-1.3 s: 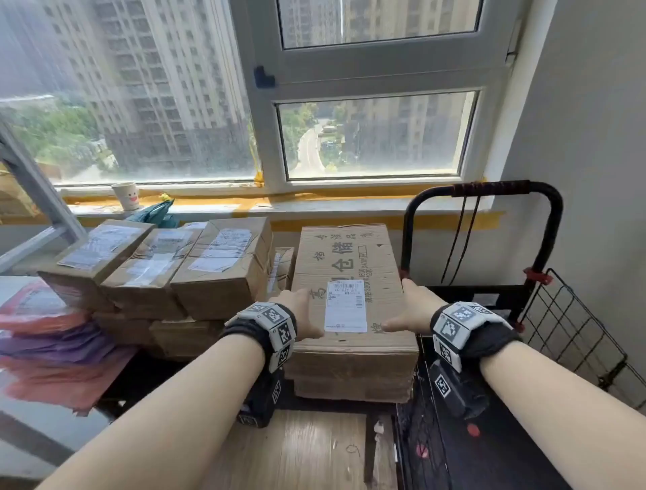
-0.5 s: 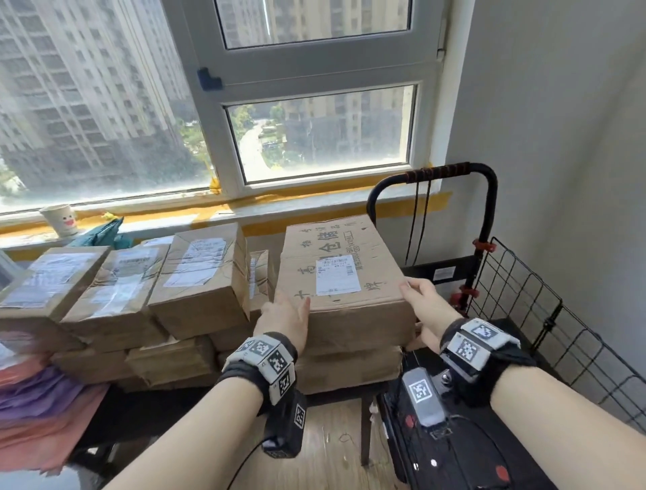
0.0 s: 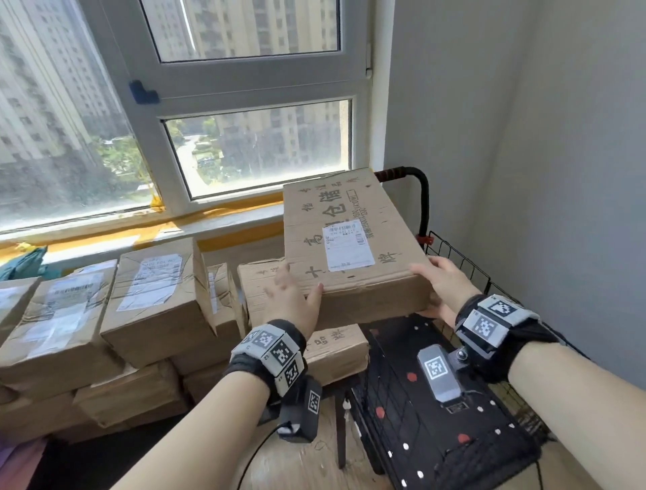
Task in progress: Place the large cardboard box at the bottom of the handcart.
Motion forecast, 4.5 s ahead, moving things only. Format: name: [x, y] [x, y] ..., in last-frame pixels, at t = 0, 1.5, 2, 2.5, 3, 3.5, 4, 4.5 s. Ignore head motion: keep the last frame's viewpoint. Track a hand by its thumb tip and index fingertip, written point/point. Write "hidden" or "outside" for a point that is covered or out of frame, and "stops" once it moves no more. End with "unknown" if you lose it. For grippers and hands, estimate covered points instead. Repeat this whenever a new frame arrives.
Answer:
large printed cardboard box: [345, 240] [436, 314] [413, 316] [404, 345] [392, 326] [389, 322] [386, 325] [391, 316]
left hand: [318, 280]/[285, 260] [412, 301]/[393, 296] [407, 320]/[390, 319] [410, 373]/[404, 382] [399, 361]/[389, 362] [391, 354]/[374, 347] [390, 366]/[370, 352] [390, 344]/[374, 341]
right hand: [407, 266]/[415, 261] [457, 310]/[442, 293] [432, 311]/[427, 297] [449, 366]/[447, 356] [436, 339]/[425, 332] [436, 336]/[421, 327] [431, 340]/[418, 325] [414, 334]/[415, 336]

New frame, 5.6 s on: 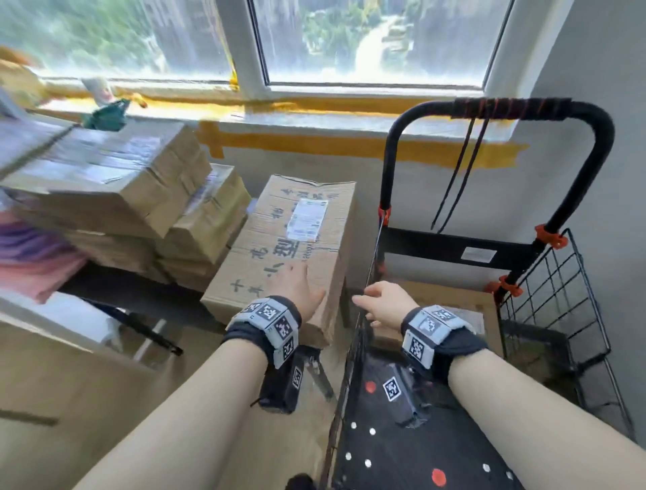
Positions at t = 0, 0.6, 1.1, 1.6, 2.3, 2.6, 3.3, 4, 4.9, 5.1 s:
large creased printed cardboard box: [288, 253] [279, 250] [302, 204] [456, 215] [484, 312] [474, 305] [447, 302] stops
left hand: [324, 285]/[306, 263] [249, 287]/[233, 276] [288, 268]/[263, 239] [409, 258]/[387, 220] [456, 307]/[424, 276] [448, 308]/[424, 283] [412, 322]/[397, 307] [420, 334]/[392, 306] [414, 336]/[387, 304] [411, 335]/[389, 304]
right hand: [349, 298]/[364, 291] [304, 292]/[327, 293] [333, 264]/[381, 234] [534, 268]/[585, 195] [526, 325]/[519, 280] [511, 316]/[500, 280] [476, 360]/[490, 324] [496, 359]/[492, 317] [493, 357]/[488, 315] [487, 355]/[489, 315]

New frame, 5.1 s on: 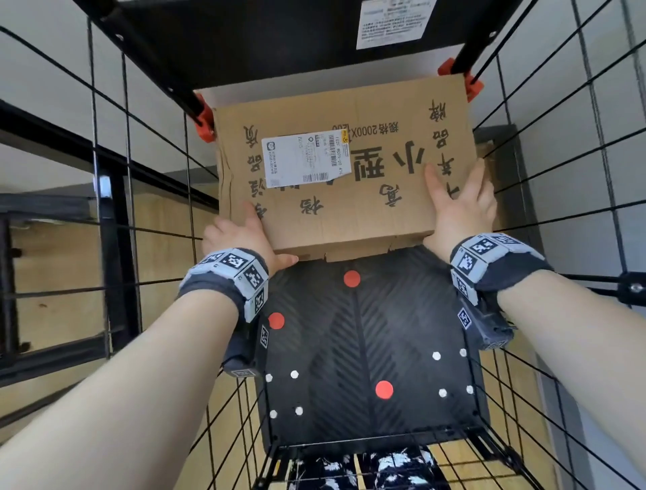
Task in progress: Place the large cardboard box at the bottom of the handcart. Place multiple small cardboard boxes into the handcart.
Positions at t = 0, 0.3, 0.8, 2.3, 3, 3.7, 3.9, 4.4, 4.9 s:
large creased printed cardboard box: [348, 170] [348, 169] [333, 187] stops
left hand: [299, 258]/[246, 208] [304, 257]/[265, 220] [167, 335]/[135, 215] unknown
right hand: [432, 239]/[430, 165] [424, 237]/[426, 160] [390, 234]/outside unknown

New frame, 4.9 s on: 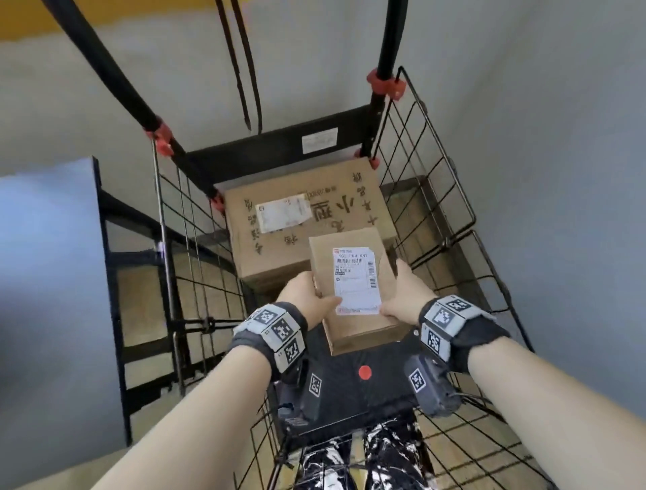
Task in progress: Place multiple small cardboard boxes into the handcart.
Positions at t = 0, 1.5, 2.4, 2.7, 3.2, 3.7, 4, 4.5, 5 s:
small cardboard box with white label: [355, 286] [380, 287] [379, 320] stops
left hand: [337, 295]/[316, 274] [362, 302]/[363, 288] [319, 292]/[308, 265] [267, 341]/[256, 298] unknown
right hand: [381, 307]/[399, 256] [394, 309]/[402, 290] [362, 289]/[356, 261] [358, 322]/[343, 285] unknown

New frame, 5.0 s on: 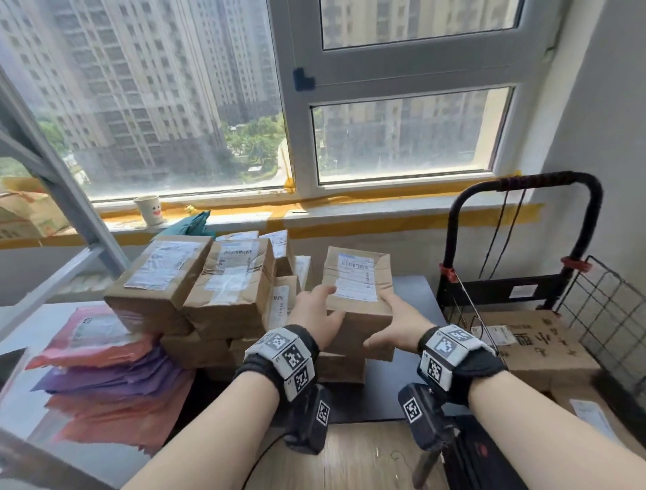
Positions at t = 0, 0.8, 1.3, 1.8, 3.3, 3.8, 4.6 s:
small cardboard box with blue-marked label: [358, 293] outside outside [593, 356] [538, 421] [544, 413] [551, 421]
left hand: [342, 306]/[334, 284] outside/[633, 310] outside [603, 362]/[562, 337] [555, 460]/[525, 427] [550, 442]/[530, 425] [581, 341]/[556, 325]
right hand: [365, 344]/[371, 296] outside outside [639, 372]/[630, 342] [585, 460]/[566, 420] [589, 440]/[568, 409] [594, 340]/[575, 306]

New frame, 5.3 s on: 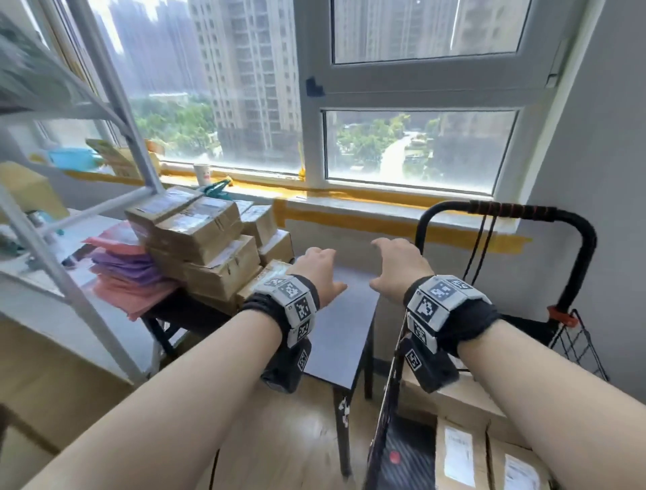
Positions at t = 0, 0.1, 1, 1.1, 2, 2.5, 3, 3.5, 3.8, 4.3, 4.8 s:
small taped cardboard box: [200, 228] [200, 228] [191, 216] [195, 219] [222, 217] [316, 269] [447, 364] [479, 360] [461, 380] [431, 411] [421, 424]
left hand: [346, 281]/[330, 252] [308, 274]/[296, 249] [176, 238]/[170, 215] [176, 238]/[173, 214] [195, 235]/[210, 207] [281, 292]/[302, 256] [414, 390]/[437, 342] [465, 358]/[467, 346] [455, 382]/[450, 370] [429, 422]/[418, 422] [414, 440]/[405, 440]
right hand: [374, 276]/[373, 239] [335, 270]/[336, 235] [186, 245]/[204, 215] [184, 250]/[204, 215] [209, 244]/[243, 216] [295, 309]/[346, 273] [436, 416]/[470, 377] [471, 392]/[503, 366] [462, 405]/[482, 383] [433, 437]/[440, 424] [426, 450]/[428, 432]

